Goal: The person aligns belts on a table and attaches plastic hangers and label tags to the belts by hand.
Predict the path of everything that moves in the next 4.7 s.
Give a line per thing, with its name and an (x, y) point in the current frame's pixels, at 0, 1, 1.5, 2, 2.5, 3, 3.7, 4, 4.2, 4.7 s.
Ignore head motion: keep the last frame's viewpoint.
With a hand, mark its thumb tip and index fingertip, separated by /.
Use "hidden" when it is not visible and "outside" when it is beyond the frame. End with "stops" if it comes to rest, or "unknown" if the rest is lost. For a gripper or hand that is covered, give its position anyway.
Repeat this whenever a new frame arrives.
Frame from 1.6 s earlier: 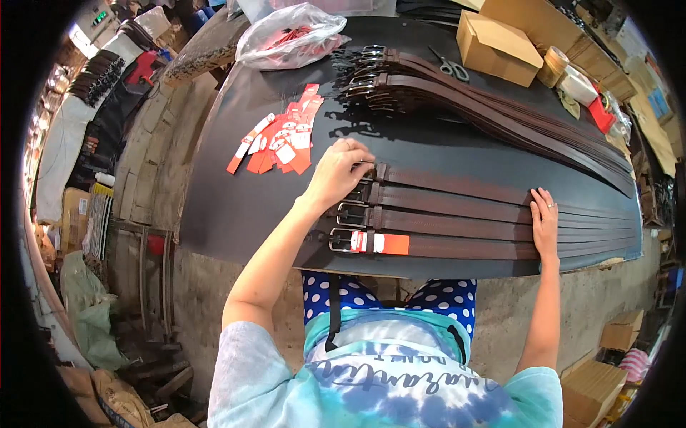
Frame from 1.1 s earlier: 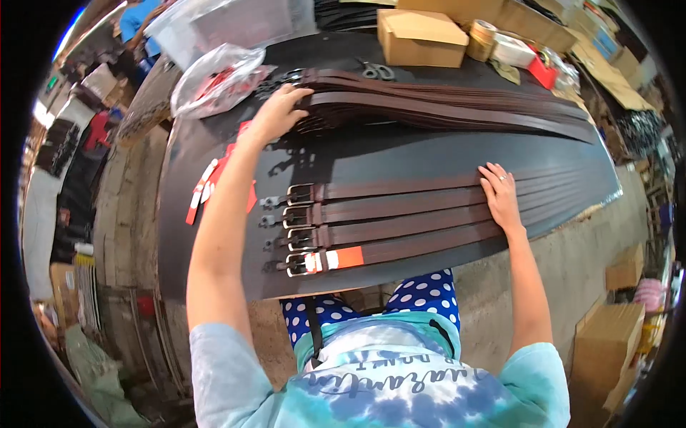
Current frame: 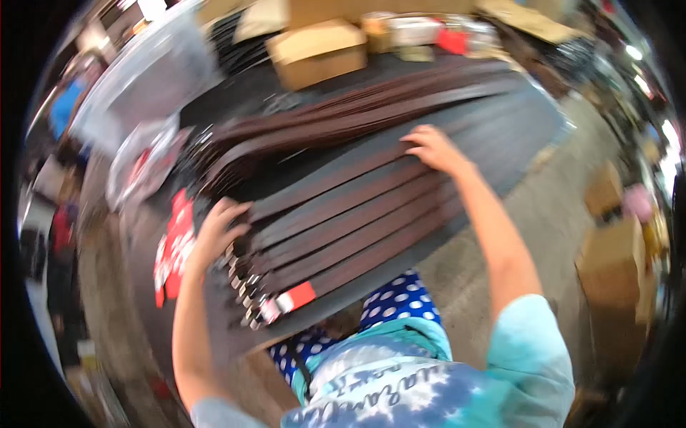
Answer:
brown leather belt: (354, 171) (288, 216) (253, 243) stops
red and white label tag: hidden hidden hidden hidden hidden (163, 249) (149, 267) (137, 286) (168, 299) (301, 303)
left hand: (245, 230)/(249, 205) (248, 241)/(241, 221) (156, 266)/(154, 263) (158, 256)/(157, 253) (161, 254)/(160, 252) (157, 234)/(157, 234) (139, 260)/(140, 261) (123, 267)/(123, 264) (141, 264)/(140, 258) (253, 302)/(250, 298)
right hand: (409, 153)/(406, 140) (418, 150)/(416, 144) (418, 149)/(417, 141) (419, 148)/(417, 141) (418, 148)/(418, 141) (418, 148)/(417, 141) (420, 147)/(419, 139) (334, 181)/(326, 168) (240, 254)/(220, 232) (277, 285)/(279, 281)

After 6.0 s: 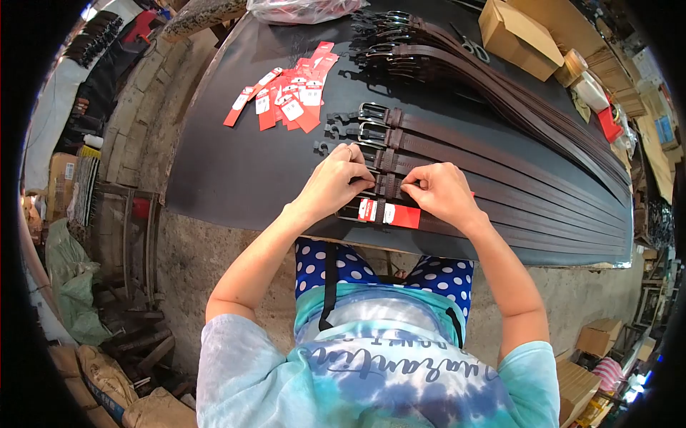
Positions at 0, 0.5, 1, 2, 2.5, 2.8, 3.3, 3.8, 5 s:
red and white label tag: (472, 196) (439, 204) (430, 201) (418, 191) (420, 192) (424, 194) (423, 196) (426, 198) (417, 192)
left hand: (368, 187)/(368, 177) (382, 168)/(376, 168) (395, 178)/(395, 174) (391, 183)/(389, 180) (392, 184)/(390, 179) (393, 183)/(391, 178) (395, 185)/(393, 181) (398, 183)/(393, 183) (376, 182)/(374, 178)
right hand: (411, 189)/(411, 184) (418, 200)/(416, 186) (417, 189)/(414, 182) (411, 180)/(410, 177) (410, 177)/(410, 176) (411, 177)/(410, 176) (409, 181)/(407, 181) (409, 180)/(407, 180) (425, 206)/(423, 195)

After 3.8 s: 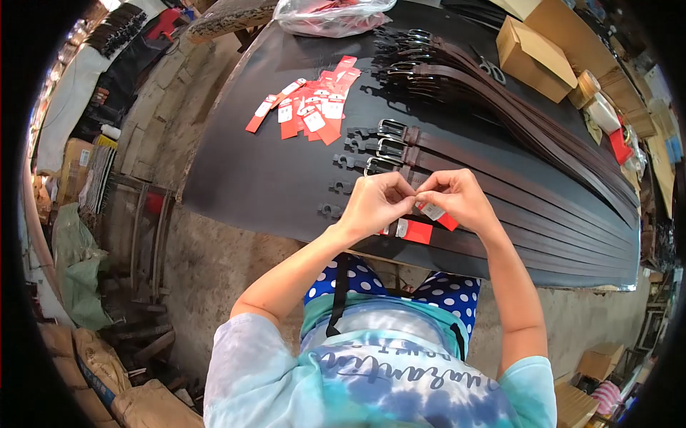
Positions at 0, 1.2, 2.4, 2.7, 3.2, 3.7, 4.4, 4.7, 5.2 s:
red and white label tag: (438, 215) (430, 209) (424, 206) (412, 204) stops
red and white label tag: (260, 113) (260, 113) (260, 113) (260, 113) (260, 113) (276, 100) (412, 121) (484, 222) (508, 229)
left hand: (412, 199)/(408, 198) (392, 197)/(390, 193) (391, 205)/(392, 196) (391, 211)/(390, 195) (298, 103)/(299, 98) (290, 88)/(291, 84) (396, 111)/(404, 99) (473, 165)/(476, 152) (391, 175)/(391, 166)
right hand: (423, 197)/(422, 197) (437, 222)/(436, 211) (427, 219)/(425, 209) (420, 218)/(420, 209) (428, 219)/(430, 209) (501, 239)/(501, 235) (459, 153)/(467, 112) (479, 168)/(471, 166) (487, 182)/(483, 186)

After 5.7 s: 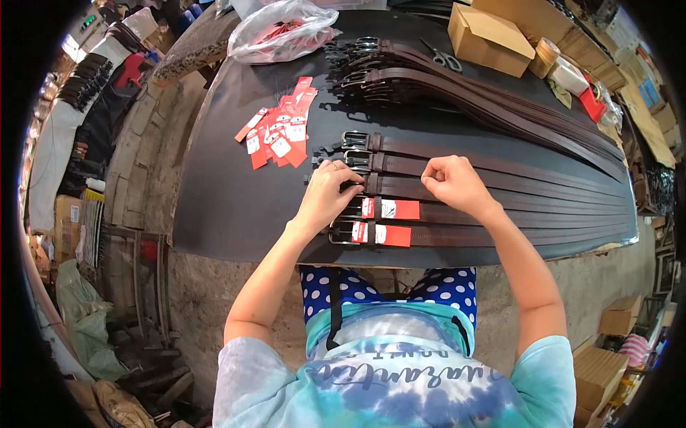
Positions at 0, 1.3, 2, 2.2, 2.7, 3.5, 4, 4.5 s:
red and white label tag: hidden (466, 193) (470, 198) (470, 196) (460, 194) (458, 192) (456, 191) (416, 185)
left hand: (359, 189)/(358, 179) (358, 188)/(357, 175) (366, 195)/(370, 172) (367, 194)/(371, 170) (366, 196)/(369, 173) (352, 181)/(350, 171) (353, 183)/(352, 175) (363, 173)/(359, 172)
right hand: (426, 183)/(429, 184) (407, 183)/(410, 183) (416, 190)/(413, 188) (416, 190)/(413, 188) (405, 186)/(402, 183) (400, 184)/(398, 181) (398, 182)/(396, 177) (413, 198)/(405, 180)

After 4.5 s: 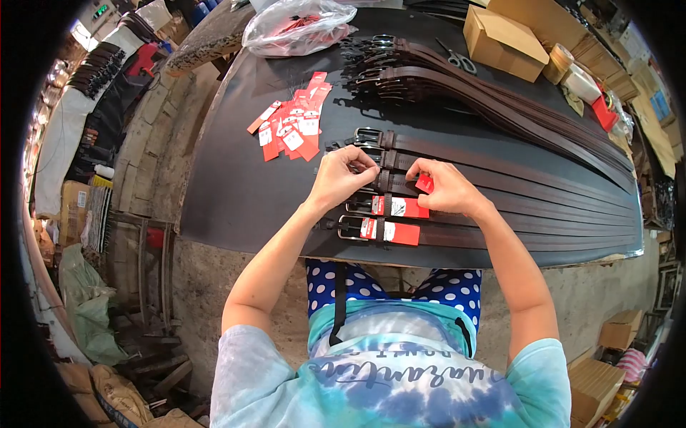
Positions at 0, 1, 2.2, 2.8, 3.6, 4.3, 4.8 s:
red and white label tag: (427, 184) (430, 188) (401, 179) (404, 183) (408, 178) (409, 182) (396, 181)
left hand: (375, 170)/(371, 168) (382, 168)/(382, 166) (387, 173)/(385, 171) (387, 172)/(385, 171) (381, 168)/(383, 163) (362, 177)/(360, 172) (359, 180)/(360, 175)
right hand: (423, 196)/(416, 179) (411, 176)/(410, 167) (397, 167)/(394, 166) (396, 167)/(393, 166) (410, 190)/(410, 179) (413, 189)/(410, 182) (401, 192)/(397, 182)

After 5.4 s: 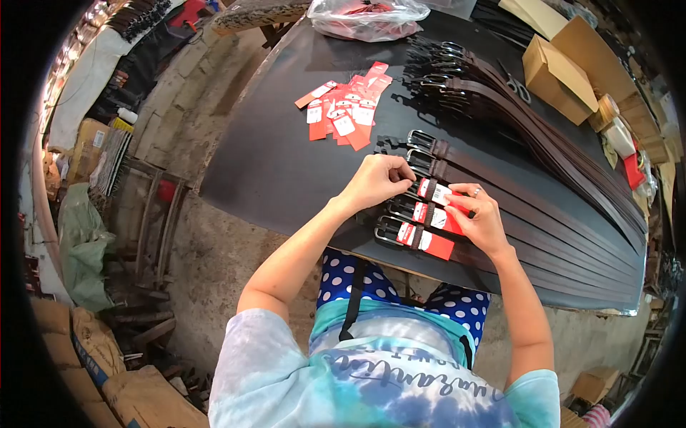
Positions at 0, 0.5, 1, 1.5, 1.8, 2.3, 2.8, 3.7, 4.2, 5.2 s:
red and white label tag: (315, 94) (315, 94) (315, 94) (315, 94) (315, 94) (315, 94) (304, 103) (503, 213) (496, 202) (487, 187)
left hand: (408, 183)/(410, 178) (409, 181)/(409, 178) (408, 181)/(408, 178) (407, 183)/(409, 178) (407, 182)/(407, 178) (317, 123)/(307, 125) (309, 121)/(303, 124) (467, 167)/(458, 159) (428, 161)/(428, 156) (427, 152)/(424, 149)
right hand: (450, 208)/(448, 196) (461, 213)/(461, 202) (455, 209)/(456, 200) (447, 206)/(446, 197) (445, 207)/(445, 197) (481, 219)/(480, 208) (488, 218)/(486, 208) (502, 183)/(496, 184) (487, 185)/(488, 187) (464, 176)/(468, 170)

